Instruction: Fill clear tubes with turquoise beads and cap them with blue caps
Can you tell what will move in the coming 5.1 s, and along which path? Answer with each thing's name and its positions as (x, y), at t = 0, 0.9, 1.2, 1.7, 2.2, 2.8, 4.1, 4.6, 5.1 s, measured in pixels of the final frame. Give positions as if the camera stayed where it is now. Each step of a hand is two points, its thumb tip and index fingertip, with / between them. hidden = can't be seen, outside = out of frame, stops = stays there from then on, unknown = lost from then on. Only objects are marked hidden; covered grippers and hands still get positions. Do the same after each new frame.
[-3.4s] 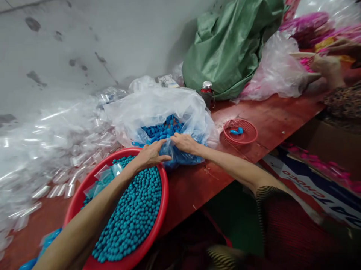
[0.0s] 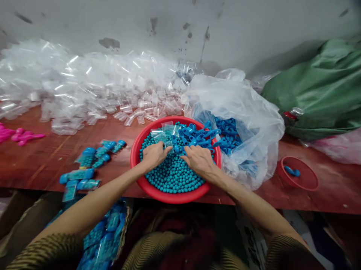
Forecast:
clear bead tube: (165, 147) (168, 152) (170, 150) (170, 152) (171, 157) (168, 159) (153, 156) (122, 152) (124, 153)
blue cap: hidden hidden hidden (178, 148) (175, 150) (171, 152) (155, 151) (124, 149) (126, 147)
left hand: (170, 147)/(162, 148) (179, 152)/(176, 152) (181, 150)/(180, 147) (177, 152)/(173, 150) (177, 155)/(176, 152) (174, 154)/(174, 148) (157, 156)/(157, 148) (125, 152)/(124, 144) (168, 171)/(169, 169)
right hand: (183, 155)/(186, 153) (180, 143)/(181, 141) (187, 146)/(186, 141) (182, 151)/(179, 144) (179, 151)/(176, 152) (177, 156)/(174, 157) (168, 172)/(168, 145) (167, 154)/(165, 150) (175, 166)/(170, 166)

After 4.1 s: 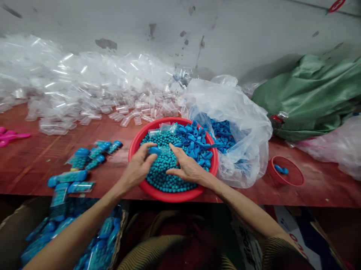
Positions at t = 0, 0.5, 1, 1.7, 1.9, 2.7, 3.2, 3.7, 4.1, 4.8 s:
clear bead tube: (152, 156) (119, 153) stops
blue cap: (155, 151) (122, 149) stops
blue cap: hidden hidden hidden hidden (189, 141) (181, 148) (178, 148) (175, 150) (176, 150) (175, 154)
left hand: (157, 155)/(157, 147) (124, 152)/(123, 144) (167, 171)/(168, 169) (176, 164)/(178, 164) (180, 160)/(180, 159) (178, 157)/(175, 155) (178, 158)/(177, 155) (177, 155)/(173, 152) (179, 156)/(176, 149) (177, 158)/(177, 148)
right hand: (168, 172)/(168, 145) (165, 154)/(164, 151) (174, 166)/(169, 166) (183, 139)/(181, 133) (187, 144)/(182, 139) (179, 152)/(176, 148) (181, 149)/(173, 144) (180, 152)/(174, 146) (181, 152)/(174, 148) (181, 158)/(175, 160)

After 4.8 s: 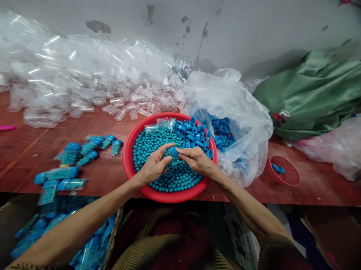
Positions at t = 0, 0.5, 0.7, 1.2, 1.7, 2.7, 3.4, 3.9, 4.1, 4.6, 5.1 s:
clear bead tube: (170, 159) (167, 156) (170, 157) (167, 160) (167, 156) hidden (104, 164) stops
clear bead tube: hidden hidden hidden hidden hidden hidden (161, 146) (177, 158) (173, 156) (168, 153) (169, 153)
blue cap: (173, 152) (170, 149) (173, 151) (167, 152) (169, 150) hidden (109, 157) stops
blue cap: hidden hidden hidden hidden hidden hidden hidden hidden (180, 159) (176, 152) (180, 150)
left hand: (174, 157)/(175, 145) (173, 154)/(172, 146) (176, 157)/(175, 145) (174, 154)/(174, 149) (171, 154)/(171, 144) (132, 134)/(133, 128) (161, 151)/(166, 142) (177, 160)/(179, 160) (182, 157)/(180, 157) (176, 153)/(170, 154) (174, 154)/(172, 155)
right hand: (178, 156)/(172, 159) (180, 154)/(173, 144) (180, 150)/(175, 141) (161, 169)/(166, 145) (163, 169)/(171, 135) (172, 155)/(168, 150) (178, 163)/(181, 156) (189, 161)/(183, 163) (182, 162)/(180, 157) (181, 158)/(181, 162) (182, 152)/(181, 147)

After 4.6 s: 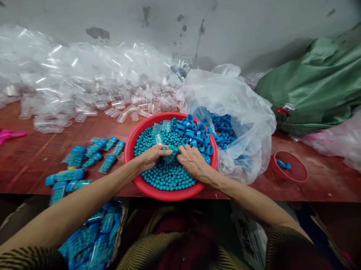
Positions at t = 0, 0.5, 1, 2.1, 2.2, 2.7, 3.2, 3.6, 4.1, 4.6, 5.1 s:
clear bead tube: (168, 152) (169, 153) (169, 154) (172, 161) (172, 162) (172, 158) (169, 157) (169, 162) (128, 148) (118, 150) (118, 150)
blue cap: (177, 151) (180, 149) (182, 150) (176, 156) (176, 156) (174, 153) (170, 149) (169, 152) (132, 142) (121, 144) (121, 144)
left hand: (175, 153)/(170, 153) (174, 154)/(173, 154) (175, 156)/(173, 154) (178, 159)/(179, 152) (178, 159)/(179, 152) (177, 157)/(175, 150) (173, 154)/(171, 145) (174, 155)/(173, 151) (134, 146)/(134, 136) (155, 139)/(148, 142) (166, 146)/(162, 140)
right hand: (182, 157)/(182, 161) (182, 151)/(181, 146) (184, 150)/(181, 150) (176, 154)/(181, 158) (176, 155)/(180, 159) (180, 151)/(178, 145) (164, 166)/(171, 143) (161, 169)/(169, 147) (176, 156)/(175, 144) (180, 147)/(180, 145) (175, 162)/(176, 156)

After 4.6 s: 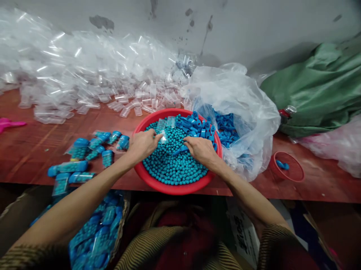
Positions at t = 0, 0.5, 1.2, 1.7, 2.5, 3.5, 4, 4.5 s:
clear bead tube: (162, 137) (165, 137) (173, 150) (176, 148) (176, 151) (173, 150) (178, 151) (178, 154)
blue cap: hidden hidden (187, 146) (186, 141) (179, 145) (176, 144) (180, 144) (178, 146)
left hand: (160, 134)/(153, 137) (170, 141)/(166, 136) (182, 152)/(179, 151) (184, 151)/(180, 147) (185, 150)/(182, 142) (182, 146)/(180, 139) (186, 150)/(185, 136) (187, 148)/(184, 143)
right hand: (185, 143)/(184, 141) (179, 157)/(179, 151) (189, 149)/(187, 146) (190, 144)/(185, 137) (186, 145)/(182, 145) (188, 146)/(184, 138) (173, 165)/(181, 135) (170, 162)/(179, 137)

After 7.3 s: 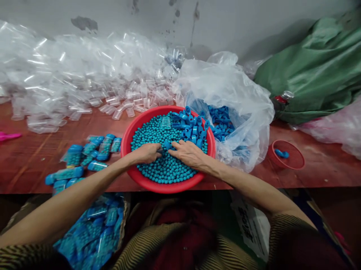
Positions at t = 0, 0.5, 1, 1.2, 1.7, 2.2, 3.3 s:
clear bead tube: (160, 152) (170, 151) (167, 144) (162, 147) (159, 152) (161, 154) (168, 153)
blue cap: hidden (184, 137) (187, 134) (183, 150) (170, 151) (173, 143) (170, 146)
left hand: (160, 155)/(159, 154) (175, 153)/(174, 153) (173, 146)/(173, 143) (168, 145)/(167, 142) (164, 148)/(160, 151) (169, 150)/(165, 149) (175, 148)/(172, 142)
right hand: (176, 152)/(171, 153) (182, 140)/(183, 139) (186, 136)/(179, 133) (192, 153)/(179, 153) (174, 154)/(175, 152) (176, 145)/(171, 140) (176, 149)/(169, 148)

